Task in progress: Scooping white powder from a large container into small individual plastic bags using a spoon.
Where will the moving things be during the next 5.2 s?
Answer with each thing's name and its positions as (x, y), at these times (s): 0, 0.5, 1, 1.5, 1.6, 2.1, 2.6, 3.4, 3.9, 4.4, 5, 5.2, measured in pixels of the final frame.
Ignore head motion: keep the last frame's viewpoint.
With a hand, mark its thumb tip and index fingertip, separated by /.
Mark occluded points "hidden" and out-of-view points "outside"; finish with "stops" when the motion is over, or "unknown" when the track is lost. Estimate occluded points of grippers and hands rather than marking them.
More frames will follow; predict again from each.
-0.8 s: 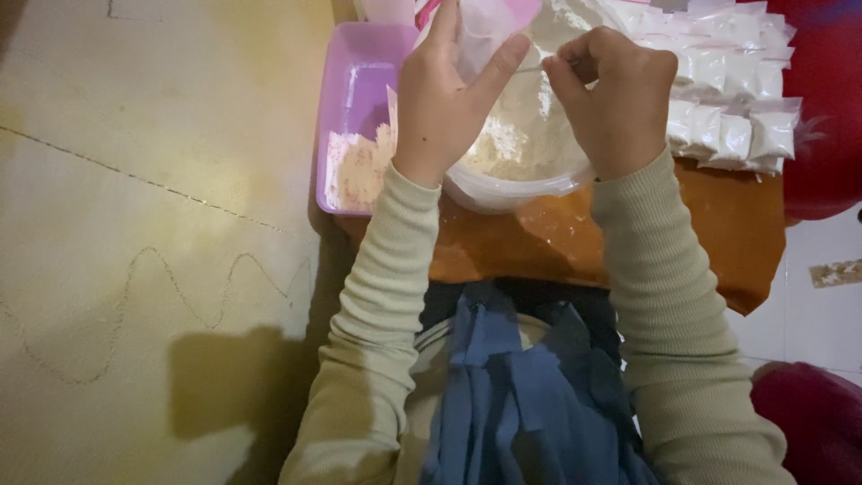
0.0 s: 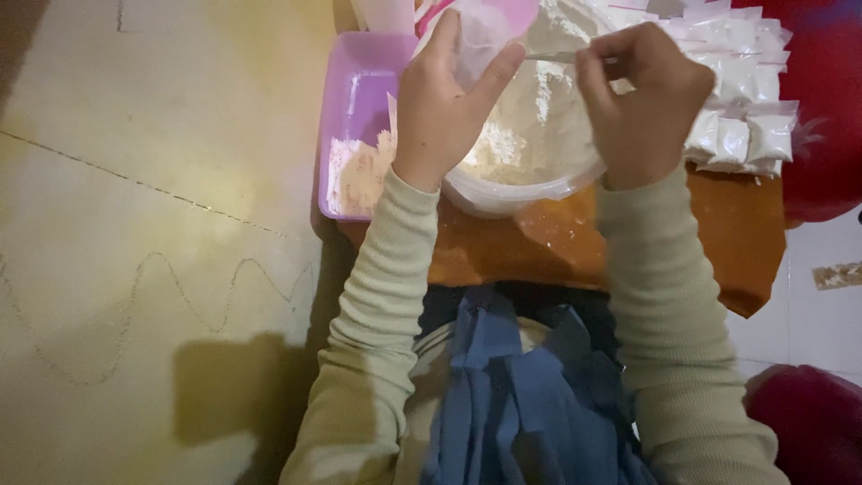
long metal spoon: (555, 57) (672, 28) (642, 63) (662, 29) (647, 32) (535, 76) (529, 74) (529, 72) (531, 67) (547, 57) (687, 14) (658, 33)
small clear plastic bag: (480, 43) (510, 69) (514, 78) (506, 52) (488, 43) (480, 38) (478, 37) (478, 38) (477, 37) (479, 39) (514, 68) (519, 65)
left hand: (521, 53)/(478, 54) (526, 85)/(491, 62) (523, 102)/(510, 37) (534, 67)/(486, 66) (525, 54)/(477, 62) (519, 45)/outside (518, 45)/(479, 37) (518, 45)/(481, 43) (517, 44)/(477, 42) (516, 47)/(478, 59) (530, 82)/(491, 71) (531, 85)/(493, 72)
right hand: (590, 46)/(595, 46) (761, 20)/(783, 11) (713, 46)/(743, 41) (749, 41)/(768, 45) (732, 44)/(759, 34) (554, 65)/(567, 64) (549, 68)/(562, 66) (547, 66)/(560, 63) (546, 60)/(562, 58) (572, 50)/(581, 50) outside (755, 15)/(781, 2)

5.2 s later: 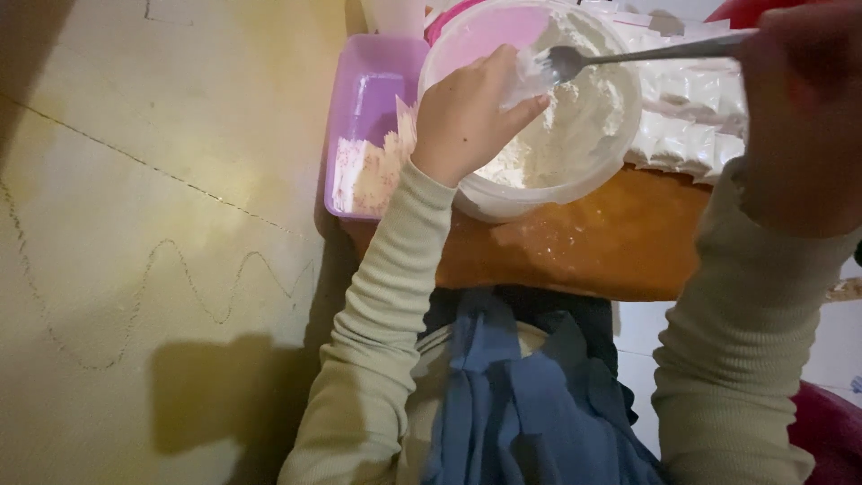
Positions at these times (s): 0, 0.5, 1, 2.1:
long metal spoon: (660, 53) (671, 24) (554, 86) (545, 82)
small clear plastic bag: (528, 78) (517, 61) (505, 54) (503, 53)
left hand: (538, 97)/(503, 84) (539, 77)/(496, 75) (538, 66)/(495, 63) (537, 63)/(503, 51)
right hand: (749, 40)/(774, 29) (762, 35)/(774, 36) (560, 83)/(577, 84) (554, 84)/(571, 80)

